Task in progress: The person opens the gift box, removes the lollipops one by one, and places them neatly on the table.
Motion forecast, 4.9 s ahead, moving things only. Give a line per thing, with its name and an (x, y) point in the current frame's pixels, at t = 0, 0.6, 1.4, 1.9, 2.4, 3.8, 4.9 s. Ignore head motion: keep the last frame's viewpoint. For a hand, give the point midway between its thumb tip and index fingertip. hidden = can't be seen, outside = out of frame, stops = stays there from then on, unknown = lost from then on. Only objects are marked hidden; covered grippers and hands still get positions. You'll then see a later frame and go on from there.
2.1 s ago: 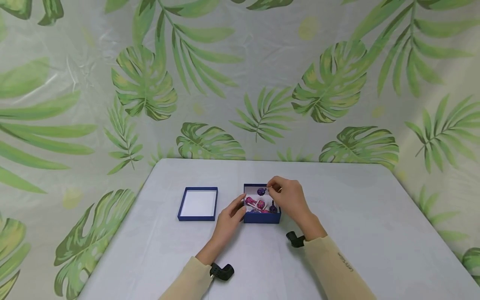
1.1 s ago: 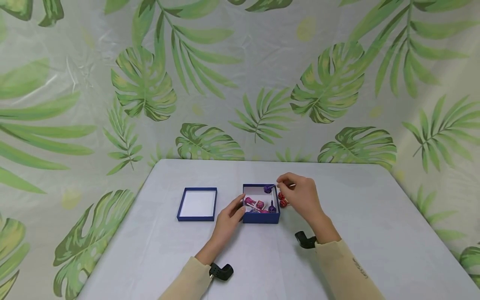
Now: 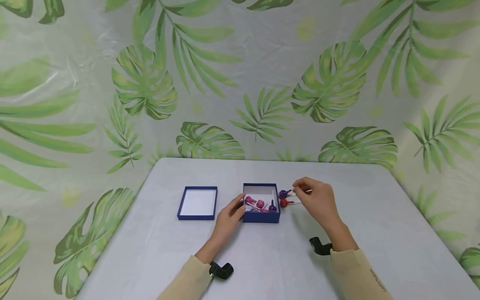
purple lollipop: (283, 194) (284, 203) (285, 210) (286, 211) (286, 210) (290, 210) (290, 210)
right hand: (297, 187) (297, 195) (297, 202) (302, 206) (302, 209) (307, 202) (283, 194)

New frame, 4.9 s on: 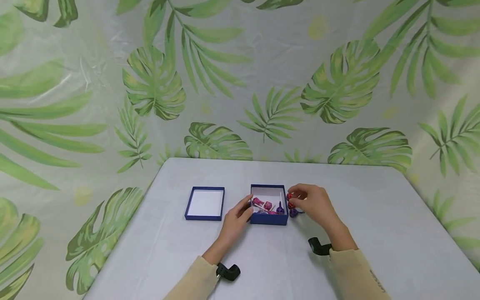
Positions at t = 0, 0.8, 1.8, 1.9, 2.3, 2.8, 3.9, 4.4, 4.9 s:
pink lollipop: (273, 212) hidden hidden hidden hidden hidden (272, 209) (274, 201) (280, 200)
right hand: (292, 196) (268, 202) (261, 204) (261, 204) (262, 205) (262, 202) (280, 200) (283, 193) (291, 192)

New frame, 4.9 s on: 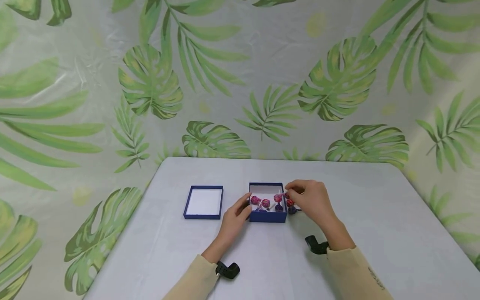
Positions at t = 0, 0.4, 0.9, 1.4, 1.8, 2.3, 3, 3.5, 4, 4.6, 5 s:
pink lollipop: (278, 197) (285, 197) (292, 201) (296, 209) (296, 215) (296, 220) stops
right hand: (289, 189) (296, 189) (304, 192) (308, 200) (308, 206) (310, 209) (312, 217) (310, 219) (311, 219) (313, 218) (315, 215)

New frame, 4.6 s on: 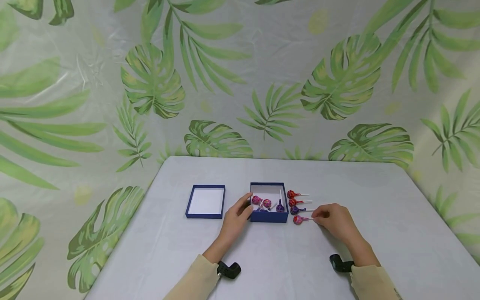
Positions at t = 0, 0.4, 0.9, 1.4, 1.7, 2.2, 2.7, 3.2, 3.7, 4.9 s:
right hand: (315, 218) (318, 215) (311, 202) (300, 195) (289, 191) (275, 196) (267, 200) (265, 199) (263, 201) (264, 205)

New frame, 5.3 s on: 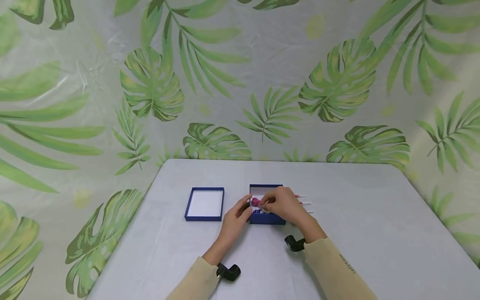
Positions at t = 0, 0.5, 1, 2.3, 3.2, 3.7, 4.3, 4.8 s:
purple lollipop: (259, 212) (260, 207) (269, 202) (288, 203) (297, 213) (297, 221) (298, 230) (300, 229)
right hand: (265, 204) (269, 201) (278, 197) (297, 198) (307, 207) (307, 215) (310, 224) (313, 227)

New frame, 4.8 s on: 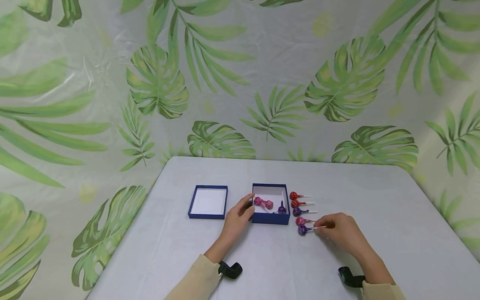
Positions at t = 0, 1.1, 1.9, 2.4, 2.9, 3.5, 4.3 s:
right hand: (317, 228) (317, 231) (322, 225) (317, 212) (303, 205) (283, 200) (271, 208)

